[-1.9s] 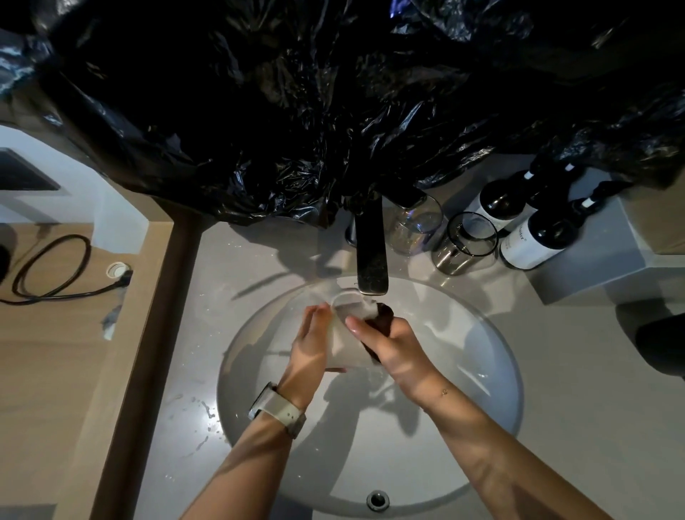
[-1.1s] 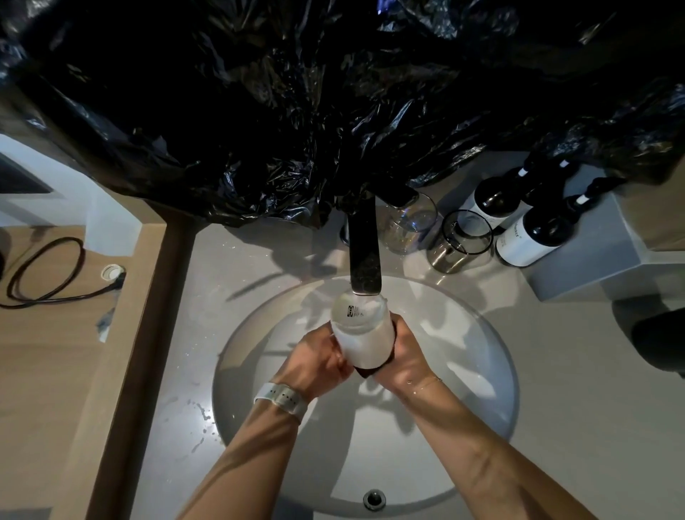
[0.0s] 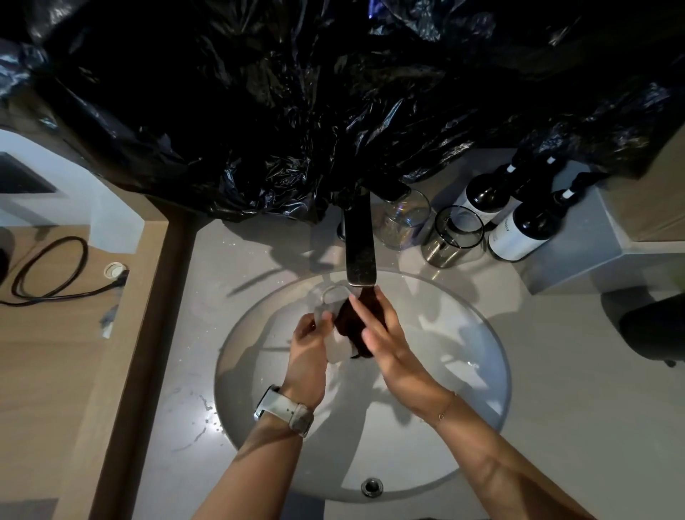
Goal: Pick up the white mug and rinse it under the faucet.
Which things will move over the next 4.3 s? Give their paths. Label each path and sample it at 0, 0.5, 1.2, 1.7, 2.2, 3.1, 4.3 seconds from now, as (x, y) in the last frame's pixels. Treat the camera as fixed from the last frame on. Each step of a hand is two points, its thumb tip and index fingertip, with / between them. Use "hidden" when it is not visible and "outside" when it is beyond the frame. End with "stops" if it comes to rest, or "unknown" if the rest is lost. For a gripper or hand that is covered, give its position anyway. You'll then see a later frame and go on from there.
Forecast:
white mug: (336, 325) (358, 326) (361, 321) (358, 330) (359, 345) (350, 340) (352, 317)
dark brown cloth: (359, 322) (376, 328) (379, 339) (378, 345) (404, 326) (385, 326) (424, 315)
left hand: (332, 313)/(341, 317) (348, 302)/(347, 317) (348, 304)/(349, 310) (349, 314)/(348, 322) (357, 319)/(350, 330) (351, 308)/(346, 317) (324, 296)/(356, 308)
right hand: (359, 330)/(353, 296) (366, 291)/(362, 292) (368, 292)/(349, 301) (370, 295)/(351, 313) (384, 312)/(385, 317) (376, 294)/(370, 309) (435, 279)/(406, 292)

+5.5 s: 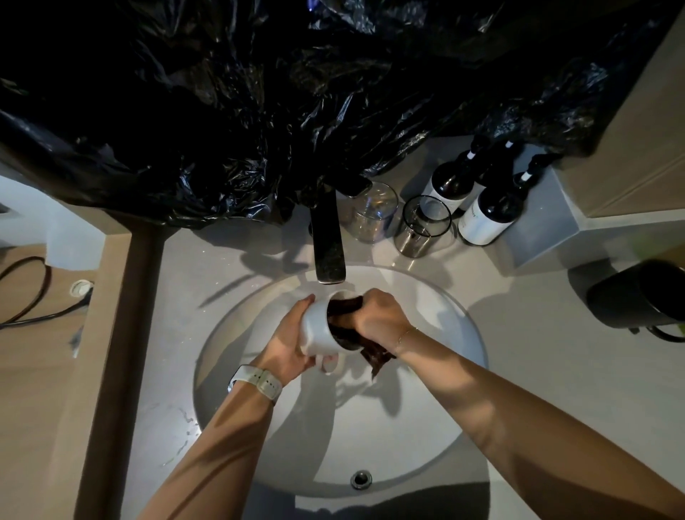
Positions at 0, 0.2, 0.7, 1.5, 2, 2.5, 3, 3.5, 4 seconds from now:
dark brown cloth: (359, 332) (363, 336) (359, 335) (358, 334) (355, 338) (341, 307) (341, 314) (382, 349) (395, 325)
left hand: (313, 295)/(331, 310) (312, 291)/(330, 309) (309, 293)/(327, 310) (307, 293)/(323, 307) (306, 292)/(326, 307) (322, 289)/(335, 303) (327, 307)/(343, 319) (320, 303)/(306, 291) (324, 288)/(332, 300)
right hand: (329, 316)/(350, 314) (334, 322)/(350, 317) (330, 309)/(345, 319) (332, 306)/(343, 314) (337, 324)/(341, 331) (333, 296)/(335, 284) (340, 301)/(341, 294) (365, 336)/(379, 351) (376, 306)/(380, 312)

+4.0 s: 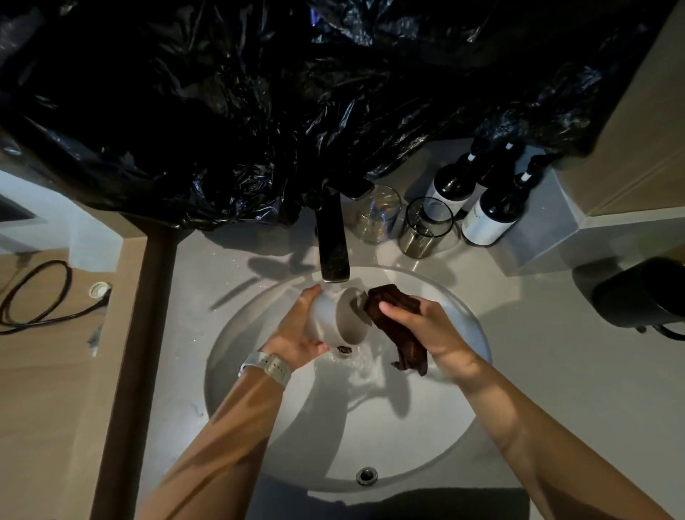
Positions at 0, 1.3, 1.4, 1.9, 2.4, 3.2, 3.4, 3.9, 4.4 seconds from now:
white mug: (338, 316) (350, 338) (344, 328) (335, 326) (334, 323) (338, 330) (338, 325) (325, 309) (342, 311)
dark brown cloth: (398, 325) (352, 320) (353, 319) (352, 307) (363, 311) (366, 313) (375, 328) (361, 332) (375, 324)
left hand: (329, 289)/(338, 301) (347, 312)/(362, 329) (332, 302)/(354, 320) (321, 303)/(340, 316) (309, 302)/(318, 307) (318, 302)/(316, 309) (298, 300)/(321, 303) (304, 290)/(326, 299) (311, 300)/(327, 302)
right hand: (379, 306)/(384, 312) (355, 311)/(338, 307) (345, 311)/(351, 303) (348, 309)/(340, 284) (351, 295)/(352, 285) (344, 305)/(348, 302) (354, 294)/(347, 301) (354, 292)/(349, 299) (371, 293)/(367, 292)

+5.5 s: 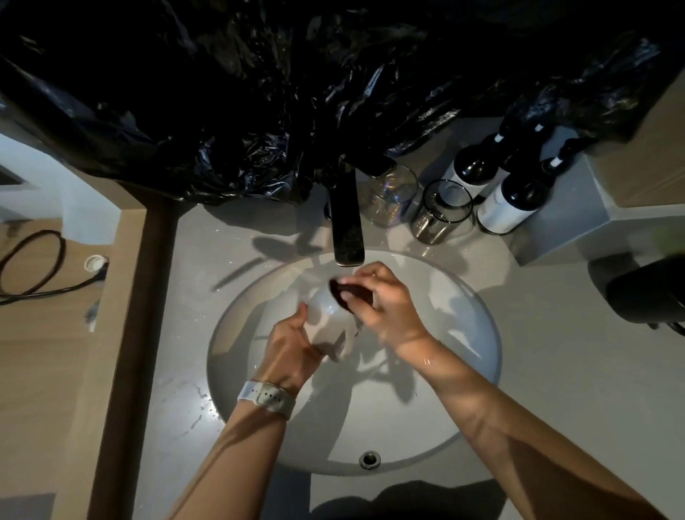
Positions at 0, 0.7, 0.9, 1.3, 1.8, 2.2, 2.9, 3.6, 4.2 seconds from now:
white mug: (330, 316) (327, 324) (327, 309) (322, 316) (336, 305) (343, 331) (336, 323) (341, 312) (337, 321)
dark brown cloth: (351, 294) (349, 295) (363, 288) (360, 299) (375, 305) (349, 298) (338, 282) (358, 288) (347, 288)
left hand: (307, 302)/(331, 303) (327, 300)/(314, 297) (299, 292)/(318, 289) (299, 298)/(320, 298) (322, 291)/(334, 296) (325, 302)/(335, 308) (313, 295)/(324, 300) (327, 320)/(351, 317) (305, 309)/(327, 309)
right hand: (343, 292)/(341, 280) (341, 291)/(336, 278) (357, 287)/(355, 276) (350, 295)/(349, 284) (368, 302)/(363, 290) (341, 295)/(338, 287) (327, 279)/(329, 285) (348, 283)/(351, 271) (336, 268)/(335, 265)

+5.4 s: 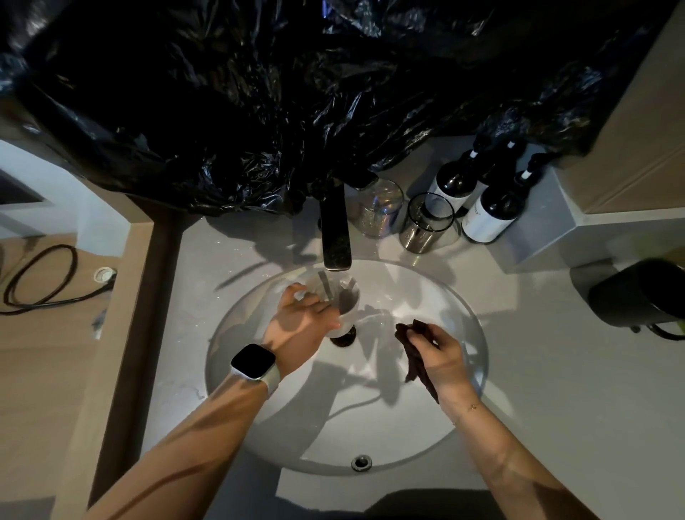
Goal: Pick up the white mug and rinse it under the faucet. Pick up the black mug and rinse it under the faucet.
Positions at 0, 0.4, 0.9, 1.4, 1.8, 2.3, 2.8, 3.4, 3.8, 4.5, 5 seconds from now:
white mug: (337, 299) (336, 302) (341, 331) (263, 295) (214, 256) (213, 245) stops
black mug: (639, 294) (639, 294) (639, 294) (639, 294) (639, 294) (639, 294) (639, 294) (639, 294) (629, 293) (496, 301) (350, 300)
dark brown cloth: (416, 355) (410, 353) (425, 358) (414, 359) (411, 363) (414, 344) (564, 360) outside outside (621, 342) (439, 329)
left hand: (322, 322)/(322, 330) (321, 335)/(326, 337) (321, 319)/(317, 324) (249, 289)/(258, 286) (228, 270)/(234, 273) (236, 281)/(230, 256) (432, 357)/(443, 340) (683, 348)/(674, 334) outside (511, 330)/(495, 364) (327, 329)/(325, 348)
right hand: (409, 334)/(405, 335) (400, 334)/(397, 339) (418, 335)/(409, 335) (407, 334)/(398, 332) (404, 337)/(394, 338) (408, 328)/(403, 328) (550, 348)/(548, 334) outside outside (602, 329)/(603, 321) (422, 319)/(429, 311)

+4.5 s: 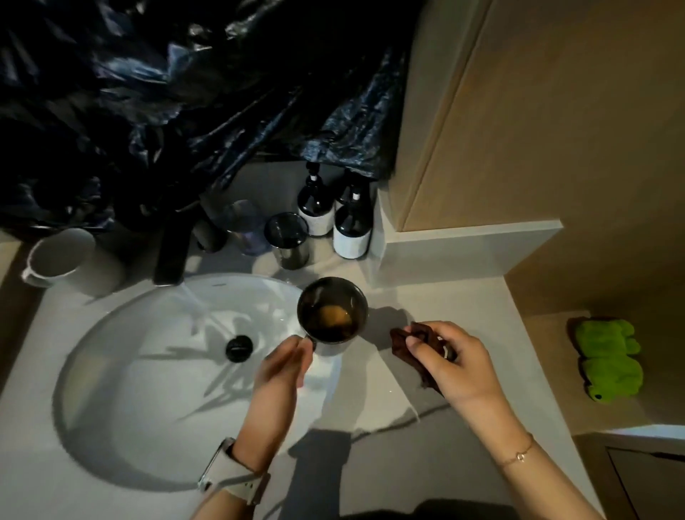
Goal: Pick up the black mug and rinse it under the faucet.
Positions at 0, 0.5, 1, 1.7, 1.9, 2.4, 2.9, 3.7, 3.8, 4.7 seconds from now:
black mug: (332, 313) (219, 315) (212, 309) (191, 322) (194, 318) (213, 318) (220, 318) (211, 313) (210, 315) (214, 335)
dark brown cloth: (418, 350) (265, 341) (271, 343) (258, 366) (264, 372) (246, 349) (240, 349) (222, 354) (221, 358) (241, 320)
left hand: (312, 340)/(297, 373) (178, 343)/(166, 362) (177, 328)/(157, 351) (180, 346)/(192, 340) (175, 356)/(186, 348) (170, 331)/(161, 346) (171, 327)/(168, 338) (164, 295)/(204, 299) (167, 294)/(203, 299) (184, 313)/(192, 326)
right hand: (404, 338)/(406, 330) (253, 332)/(257, 324) (261, 331)/(262, 331) (250, 351)/(249, 355) (257, 357)/(255, 360) (230, 315)/(243, 330) (229, 320)/(236, 324) (206, 316)/(200, 338) (207, 315)/(198, 344) (246, 299)/(253, 314)

